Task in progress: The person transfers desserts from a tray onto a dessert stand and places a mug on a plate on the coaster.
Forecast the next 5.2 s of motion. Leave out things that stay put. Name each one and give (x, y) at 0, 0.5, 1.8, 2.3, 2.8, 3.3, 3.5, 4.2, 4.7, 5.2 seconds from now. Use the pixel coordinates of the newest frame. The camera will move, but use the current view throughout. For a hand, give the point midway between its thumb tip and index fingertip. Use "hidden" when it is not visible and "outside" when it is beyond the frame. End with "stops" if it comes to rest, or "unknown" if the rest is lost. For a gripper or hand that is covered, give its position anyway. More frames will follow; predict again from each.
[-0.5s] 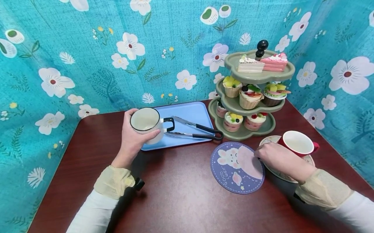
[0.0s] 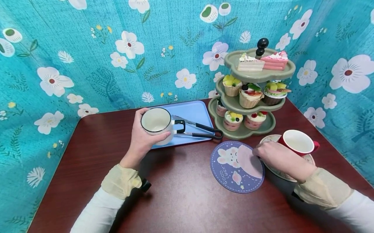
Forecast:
white mug with black rim and handle: (158, 126) (171, 128) (183, 133) (184, 134) (185, 134) (191, 132) (196, 133) (216, 132) (225, 135) (234, 141)
left hand: (162, 120) (177, 123) (189, 130) (190, 131) (190, 131) (183, 128) (177, 127) (154, 138) (154, 147) (154, 148)
right hand: (260, 161) (233, 151) (203, 135) (207, 135) (208, 134) (213, 130) (220, 130) (243, 128) (252, 130) (256, 133)

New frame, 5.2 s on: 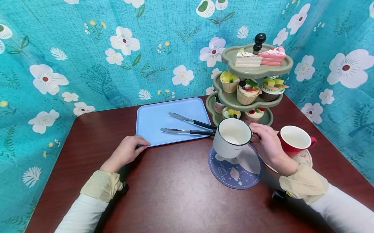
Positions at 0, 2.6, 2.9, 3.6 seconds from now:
white mug with black rim and handle: (232, 138) hidden (238, 153) (238, 153)

